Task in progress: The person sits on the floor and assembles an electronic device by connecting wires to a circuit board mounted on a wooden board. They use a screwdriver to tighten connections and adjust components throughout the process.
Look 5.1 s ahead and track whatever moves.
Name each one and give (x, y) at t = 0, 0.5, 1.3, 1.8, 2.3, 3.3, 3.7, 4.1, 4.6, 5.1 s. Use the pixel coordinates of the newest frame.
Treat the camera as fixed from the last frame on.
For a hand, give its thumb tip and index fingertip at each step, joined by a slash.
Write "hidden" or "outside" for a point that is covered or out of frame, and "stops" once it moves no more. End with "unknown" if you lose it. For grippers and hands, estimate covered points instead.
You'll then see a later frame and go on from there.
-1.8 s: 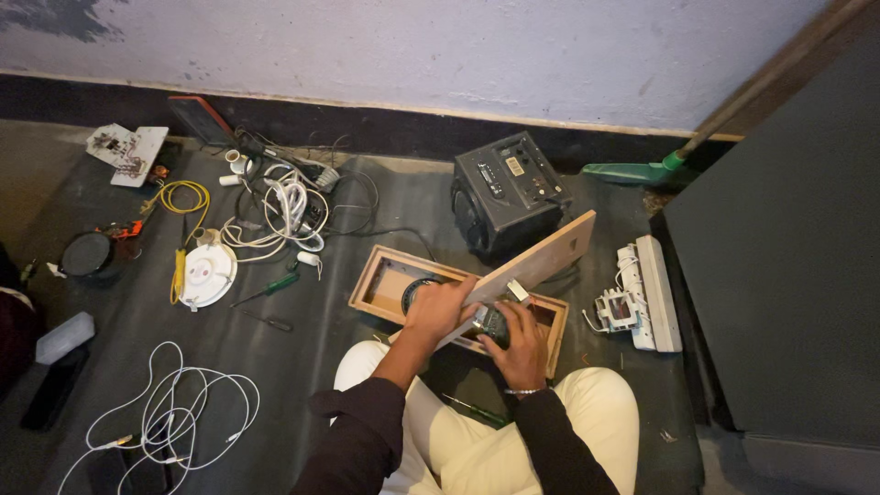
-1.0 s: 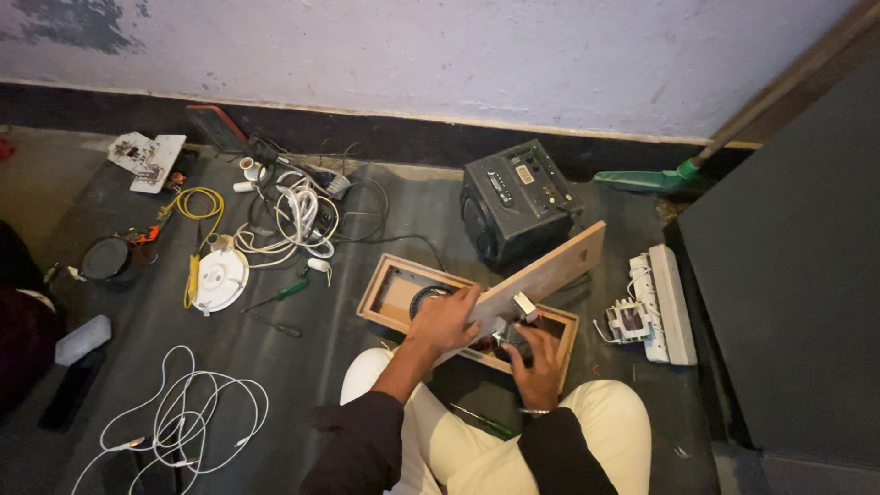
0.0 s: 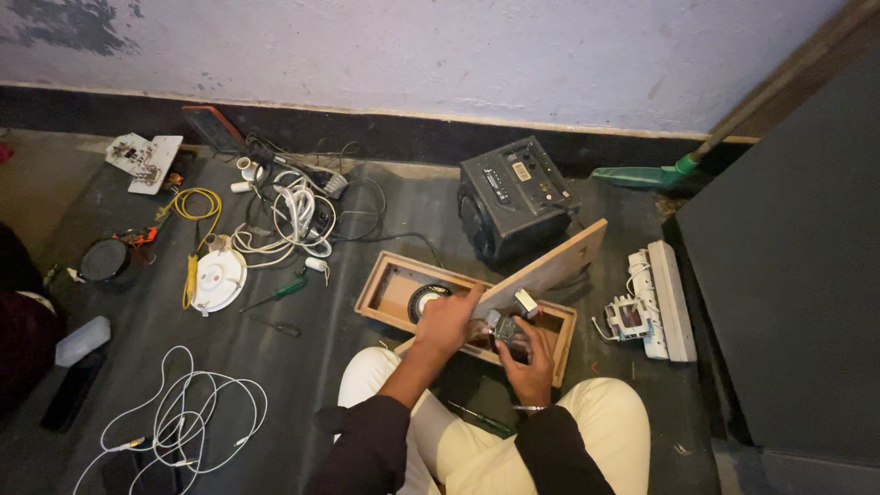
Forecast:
left hand: (483, 327)/(481, 283) (483, 338)/(488, 314) (481, 330)/(496, 314) (486, 328)/(484, 317) (478, 332)/(488, 319) (486, 337)/(480, 322) (489, 340)/(487, 313) (487, 336)/(499, 314) (479, 330)/(502, 315) (491, 344)/(497, 320)

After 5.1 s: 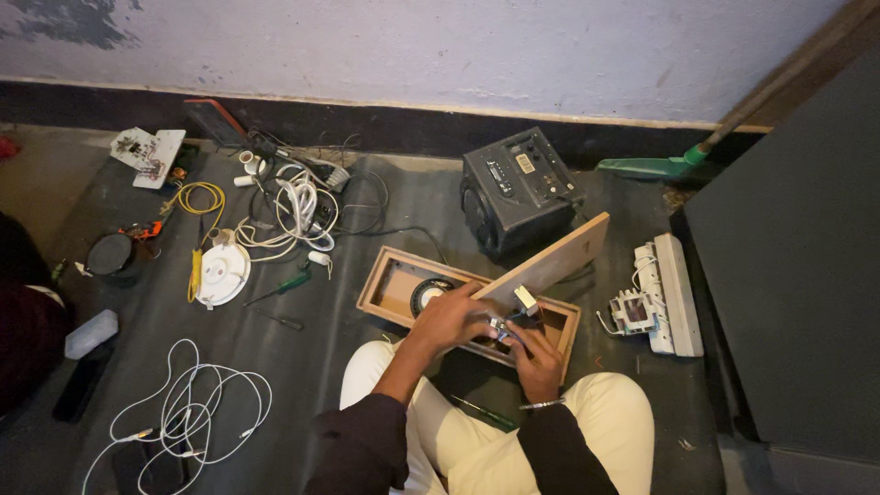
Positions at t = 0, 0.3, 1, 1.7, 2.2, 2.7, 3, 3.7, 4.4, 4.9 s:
green-handled screwdriver: (485, 410) (485, 410) (485, 410) (485, 410) (481, 410) (474, 384) (514, 379) (533, 325) stops
right hand: (510, 340)/(511, 322) (508, 339)/(511, 325) (505, 339)/(507, 328) (476, 388)/(492, 394) (490, 420)/(496, 405) (474, 398)/(483, 390) (515, 388)/(512, 370) (540, 333)/(549, 318) stops

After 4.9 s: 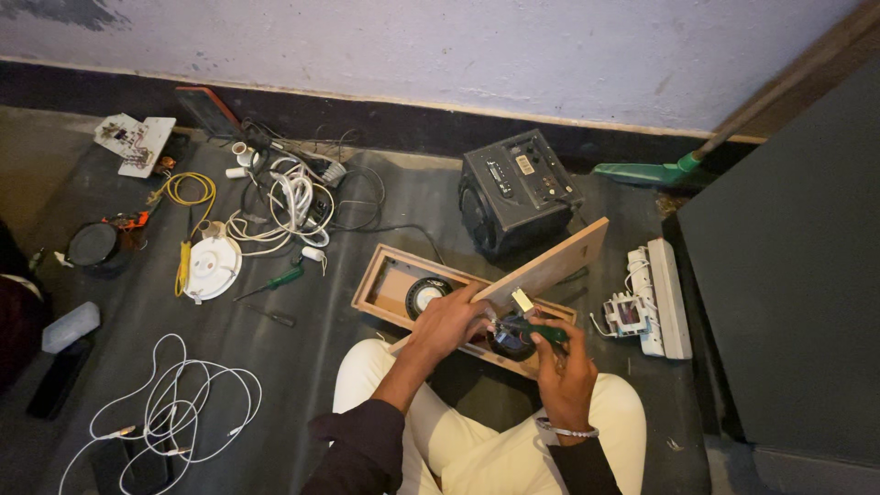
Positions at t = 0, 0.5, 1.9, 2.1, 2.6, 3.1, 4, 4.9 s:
green-handled screwdriver: (538, 330) (532, 330) (511, 303) (510, 303) (510, 302) (511, 302) (503, 297) (504, 298)
left hand: (488, 328)/(487, 312) (486, 328)/(488, 311) (477, 317)/(491, 300) (471, 315)/(484, 301) (473, 319)/(484, 299) (475, 327)/(484, 302) (471, 314)/(483, 297) (467, 312)/(481, 298)
right hand: (536, 336)/(549, 322) (522, 335)/(539, 320) (501, 309)/(529, 282) (501, 306)/(527, 278) (503, 304)/(529, 275) (504, 305)/(526, 275) (497, 306)/(518, 275) (494, 304)/(516, 275)

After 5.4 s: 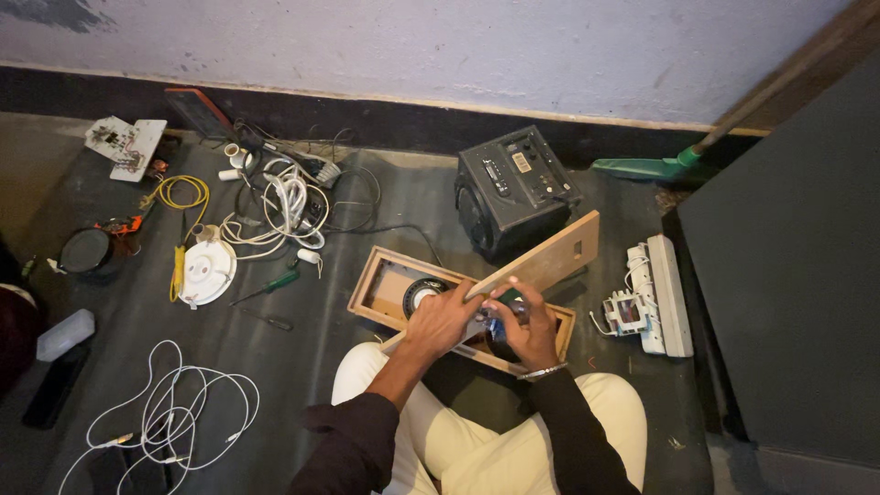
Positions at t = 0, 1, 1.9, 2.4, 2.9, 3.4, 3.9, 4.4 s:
green-handled screwdriver: (502, 300) (542, 299) (511, 319) (517, 317) (555, 345) (522, 341) (509, 344) (513, 345)
left hand: (471, 314)/(479, 299) (468, 315)/(477, 299) (474, 313)/(482, 301) (488, 324)/(489, 303) (489, 320)/(485, 308) (483, 314)/(482, 300) stops
right hand: (493, 306)/(513, 277) (531, 301)/(558, 267) (499, 327)/(512, 315) (505, 319)/(520, 308) (580, 340)/(568, 334) (517, 344)/(532, 353) (504, 347)/(508, 330) (509, 350)/(514, 332)

